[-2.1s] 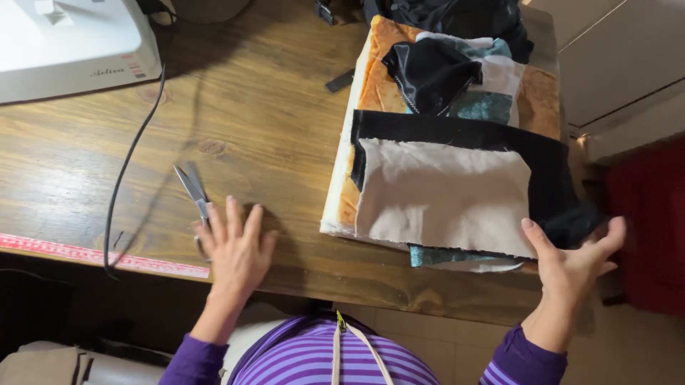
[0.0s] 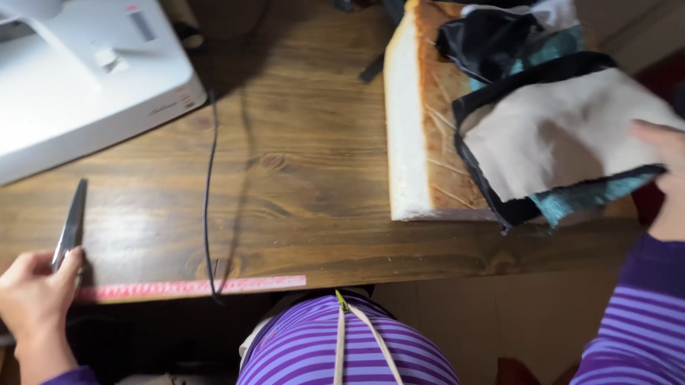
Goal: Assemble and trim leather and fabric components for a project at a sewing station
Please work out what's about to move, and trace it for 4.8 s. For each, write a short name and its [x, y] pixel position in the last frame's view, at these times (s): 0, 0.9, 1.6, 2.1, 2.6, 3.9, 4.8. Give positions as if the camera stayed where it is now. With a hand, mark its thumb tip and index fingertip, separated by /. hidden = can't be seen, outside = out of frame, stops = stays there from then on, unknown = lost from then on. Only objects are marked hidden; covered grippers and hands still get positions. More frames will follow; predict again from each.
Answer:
beige fabric rectangle: hidden [551, 159] [546, 166] [305, 203] [289, 214] [301, 218] [283, 149]
black fabric panel: hidden [500, 98] [521, 151] stops
left hand: [78, 251]/[60, 257] [230, 199]/[222, 194] [466, 159]/[450, 155] [217, 171]/[210, 171] [210, 198]/[222, 182] [263, 150]/[251, 138] [320, 166]/[352, 126]

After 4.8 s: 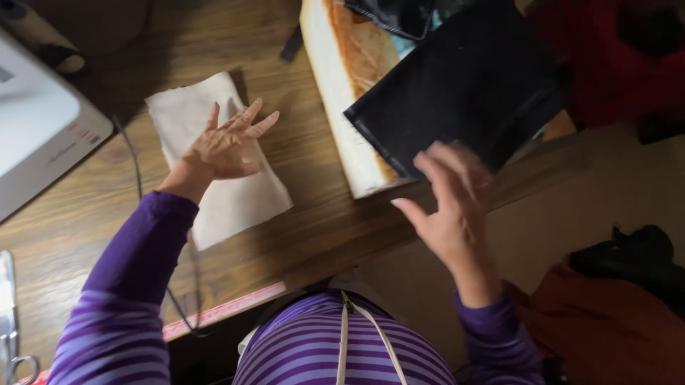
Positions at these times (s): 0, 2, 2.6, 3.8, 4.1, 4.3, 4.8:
beige fabric rectangle: [214, 163] [205, 119] [207, 82] stops
black fabric panel: [466, 91] outside outside stops
sewn patchwork piece with pale lining: [405, 19] [405, 19] [446, 66] [296, 126] [176, 244] [188, 235] [238, 227]
foam block with holes: [353, 80] [353, 80] [353, 80] [353, 80] [353, 80] [353, 80] [444, 62]
left hand: [261, 169]/[281, 118] [258, 170]/[257, 146] [282, 98]/[269, 96] [208, 163]/[205, 146] [85, 303]/[73, 250] [128, 241]/[132, 244] [254, 218]/[224, 196]
right hand: [396, 201]/[412, 164] outside [417, 49]/outside [581, 195]/[556, 172] [524, 96]/[533, 64] [468, 78]/[480, 22] [490, 100]/[466, 9]

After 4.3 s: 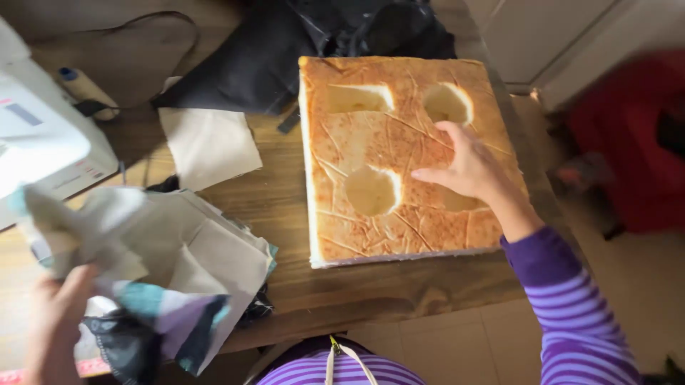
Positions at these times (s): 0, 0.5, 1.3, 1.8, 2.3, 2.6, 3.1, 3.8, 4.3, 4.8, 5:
sewn patchwork piece with pale lining: [155, 273] [195, 275] [190, 269] [196, 266] [193, 258] [241, 262] [286, 262] [300, 257] [304, 245] [297, 250] [292, 245]
foam block with holes: [407, 155] [393, 155] [480, 44] outside [369, 27] [380, 85] stops
left hand: [93, 269]/[98, 272] [207, 270]/[188, 244] [228, 261]/[206, 243] [230, 261]/[215, 245] [216, 255]/[212, 242] [218, 247]/[220, 242] [171, 266]/[180, 262] [180, 272]/[191, 279] [223, 289]/[212, 299] [208, 301]/[189, 294] [203, 292]/[188, 285]
right hand: [418, 175]/[438, 127] [450, 197]/[433, 113] [521, 42]/outside outside outside [318, 219]/[317, 186] [387, 240]/[383, 228] [410, 266]/[413, 263] [399, 266]/[409, 254] [393, 333]/[406, 308] [399, 311]/[415, 297]

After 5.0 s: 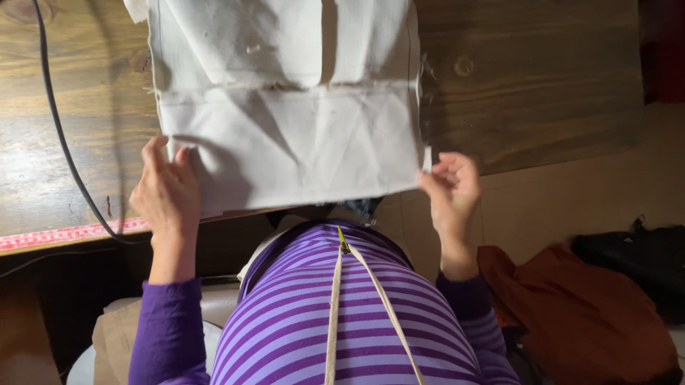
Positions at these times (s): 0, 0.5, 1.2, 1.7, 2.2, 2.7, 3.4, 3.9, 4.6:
sewn patchwork piece with pale lining: [289, 91] [295, 67] [295, 62] [289, 65] [284, 60] [289, 54] [371, 84] [329, 72] [309, 84]
left hand: [185, 147]/[164, 138] [214, 136]/[194, 119] [372, 174]/[376, 135] [282, 140]/[245, 90] [260, 127]/[200, 89] [213, 125]/[184, 113] [266, 116]/[259, 100] [372, 231]/[360, 230] [213, 156]/[160, 125]
right hand: [419, 171]/[440, 155] [427, 152]/[424, 143] [376, 136]/[383, 111] [343, 136]/[376, 81] [337, 136]/[374, 79] [342, 136]/[374, 81] [365, 118]/[390, 70] [336, 57]/[320, 18] [274, 83]/[271, 62]

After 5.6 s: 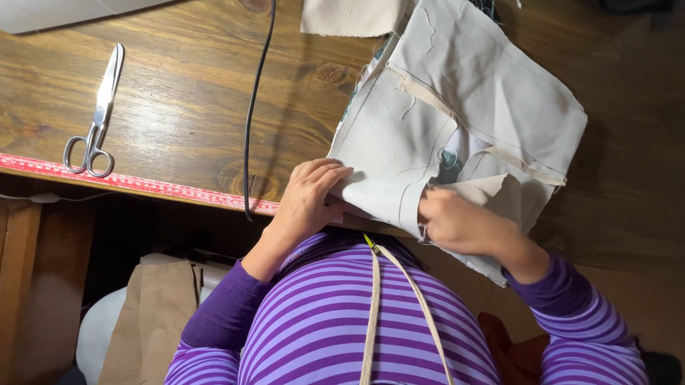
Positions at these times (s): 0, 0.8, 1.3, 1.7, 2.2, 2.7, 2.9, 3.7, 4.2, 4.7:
sewn patchwork piece with pale lining: [460, 144] [450, 135] [446, 134] [445, 128] [449, 131] [452, 130] [459, 131] [458, 131] [459, 129] [454, 126]
left hand: [352, 208]/[350, 171] [329, 187]/[302, 150] [378, 224]/[377, 177] [378, 232]/[379, 180] [379, 232]/[382, 182] [382, 232]/[377, 173] [380, 235]/[372, 172] [359, 141]/[360, 121] [374, 162]/[368, 132] [393, 210]/[394, 159]
right hand: [432, 224]/[416, 226] [374, 121]/[370, 108] [366, 119]/[373, 102] [375, 131]/[396, 114] [372, 116]/[361, 87] [373, 169]/[377, 141] [369, 180]/[380, 137] [368, 118]/[363, 89] [363, 112]/[363, 97] [367, 115]/[371, 113]

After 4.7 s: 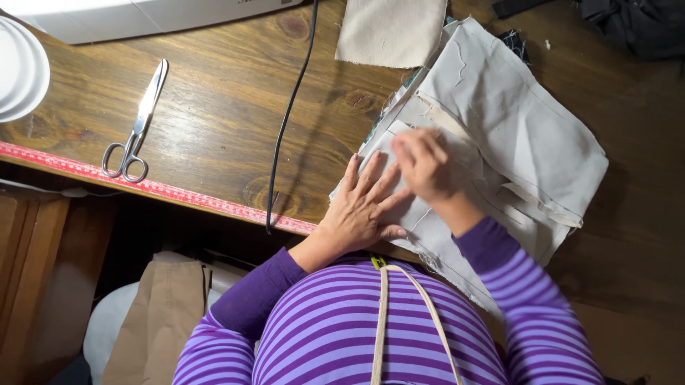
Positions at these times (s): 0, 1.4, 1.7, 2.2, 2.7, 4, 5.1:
metal scissors: [139, 128] [139, 128] [139, 128] [139, 128] [157, 125] [180, 185] [424, 136]
sewn patchwork piece with pale lining: [476, 160] [479, 168] [477, 171] [470, 149] [468, 156] [476, 179] [459, 182]
left hand: [409, 237]/[414, 187] [392, 139]/[378, 136] [392, 135]/[383, 128] [396, 137]/[394, 130] [404, 141]/[402, 131] [403, 146]/[404, 142] [392, 152]/[399, 147]
right hand: [391, 141]/[395, 140] [399, 130]/[396, 114] [399, 129]/[395, 120] [302, 109]/[290, 94] [132, 207]/[132, 174] [213, 208]/[200, 191] [453, 164]/[452, 132]

